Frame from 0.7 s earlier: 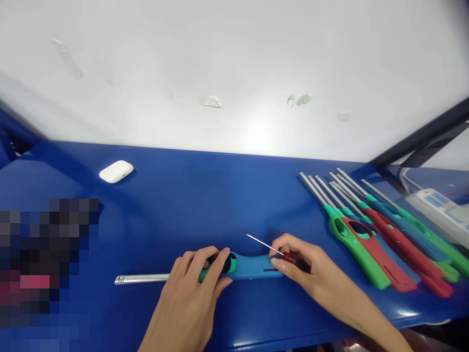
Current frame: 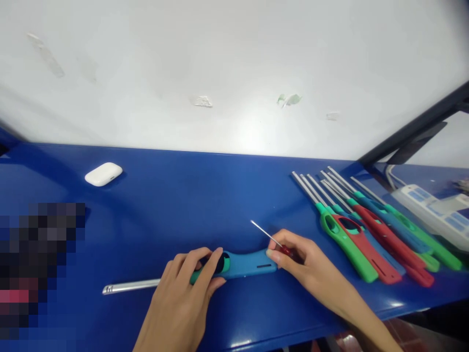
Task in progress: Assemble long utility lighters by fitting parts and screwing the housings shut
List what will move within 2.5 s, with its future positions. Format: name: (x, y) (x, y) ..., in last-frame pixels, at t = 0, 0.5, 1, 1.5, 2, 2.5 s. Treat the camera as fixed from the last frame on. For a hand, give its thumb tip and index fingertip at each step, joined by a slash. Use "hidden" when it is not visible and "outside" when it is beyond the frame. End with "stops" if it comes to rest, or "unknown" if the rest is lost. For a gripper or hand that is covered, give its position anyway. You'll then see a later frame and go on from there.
small screwdriver with dark red handle: (285, 250) (286, 252) (315, 247) (356, 267) (320, 259) (320, 260)
right hand: (267, 252)/(272, 257) (267, 253)/(275, 258) (308, 252)/(307, 244) (335, 265)/(327, 267) (307, 257)/(300, 264) (308, 259)/(300, 264)

